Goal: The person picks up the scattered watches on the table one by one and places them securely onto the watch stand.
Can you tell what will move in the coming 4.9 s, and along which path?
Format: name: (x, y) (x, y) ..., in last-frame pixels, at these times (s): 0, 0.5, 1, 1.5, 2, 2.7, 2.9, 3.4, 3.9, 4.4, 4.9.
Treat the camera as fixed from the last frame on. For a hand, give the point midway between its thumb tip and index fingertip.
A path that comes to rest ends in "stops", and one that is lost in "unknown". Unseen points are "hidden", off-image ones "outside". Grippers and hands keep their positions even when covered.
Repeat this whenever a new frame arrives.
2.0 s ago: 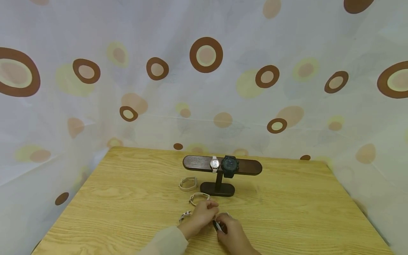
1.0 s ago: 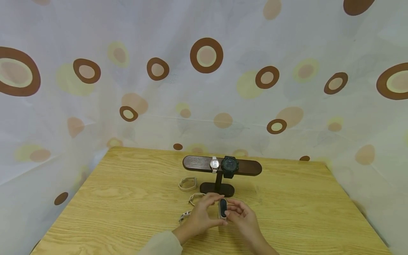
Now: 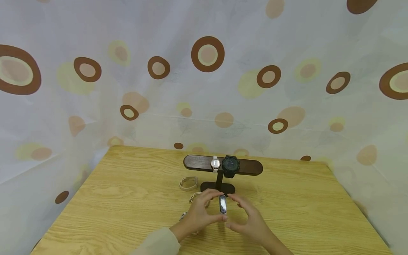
fitness band with black screen and pale strap: (223, 205) (227, 208) (228, 206) (243, 200) (257, 196) (264, 180) (265, 177) (262, 171) (261, 169) (256, 167) (252, 167)
left hand: (231, 202) (234, 205) (233, 202) (213, 186) (198, 168) (198, 160) stops
right hand: (230, 204) (229, 206) (231, 204) (245, 198) (258, 194) (266, 181) (266, 177) (264, 171) (262, 169) (257, 167) (253, 166)

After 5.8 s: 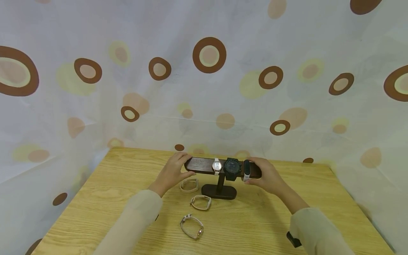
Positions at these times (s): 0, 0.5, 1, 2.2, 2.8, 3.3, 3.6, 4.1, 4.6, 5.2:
rose-gold watch with white dial and pale strap: (192, 227) (192, 227) (192, 227) (192, 227) (192, 227) (200, 228) (201, 224) (204, 223) (209, 221) (210, 217)
left hand: (199, 164) (199, 163) (199, 163) (192, 171) (203, 194) (205, 211) (208, 219) (211, 217) (213, 210) (217, 215)
right hand: (248, 168) (247, 169) (248, 167) (234, 197) (213, 212) (205, 219) (207, 221) (210, 218) (215, 208) (217, 205)

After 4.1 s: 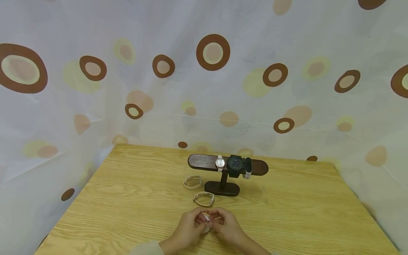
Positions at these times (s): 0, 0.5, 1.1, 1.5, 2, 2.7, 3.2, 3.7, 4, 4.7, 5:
rose-gold watch with white dial and pale strap: (207, 220) (212, 218) (213, 214) (213, 215) (207, 210) (197, 199) (189, 188) (183, 172) (184, 169) (184, 160) (188, 159)
left hand: (214, 214) (216, 207) (220, 212) (220, 212) (215, 208) (205, 197) (196, 187) (192, 172) (193, 170) (193, 161) (197, 160)
right hand: (213, 215) (217, 206) (220, 203) (219, 203) (228, 198) (253, 179) (258, 167) stops

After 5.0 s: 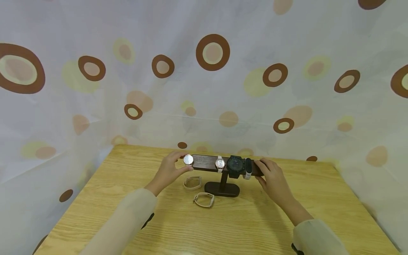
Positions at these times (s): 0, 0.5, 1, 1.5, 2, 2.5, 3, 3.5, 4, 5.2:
rose-gold watch with white dial and pale strap: (188, 160) (190, 160) (191, 160) (192, 161) (193, 162) (198, 162) (201, 163) (205, 164) stops
left hand: (196, 160) (198, 160) (199, 160) (199, 161) (201, 162) (205, 162) (209, 163) (213, 164) stops

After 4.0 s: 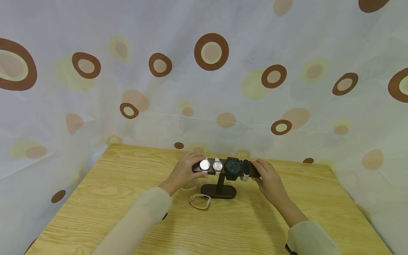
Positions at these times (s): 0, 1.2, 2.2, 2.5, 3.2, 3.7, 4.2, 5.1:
cream watch with round dial and beige strap: (200, 202) (200, 202) (200, 202) (200, 202) (206, 202) (207, 202) (211, 201) (218, 205)
left hand: (212, 166) (211, 166) (200, 169) (196, 175) (214, 200) (214, 198) (215, 198) (222, 200)
right hand: (255, 169) (255, 169) (256, 174) (253, 186) (227, 194) (221, 199) (217, 201) (224, 197)

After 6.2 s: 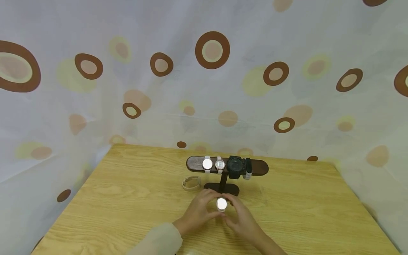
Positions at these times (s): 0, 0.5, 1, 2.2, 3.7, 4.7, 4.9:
cream watch with round dial and beige strap: (221, 204) (222, 206) (223, 207) (238, 202) (274, 174) (269, 169) (269, 169)
left hand: (228, 203) (229, 204) (229, 205) (215, 192) (205, 167) stops
right hand: (226, 202) (227, 204) (227, 205) (241, 201) (276, 174) (270, 168) (270, 167)

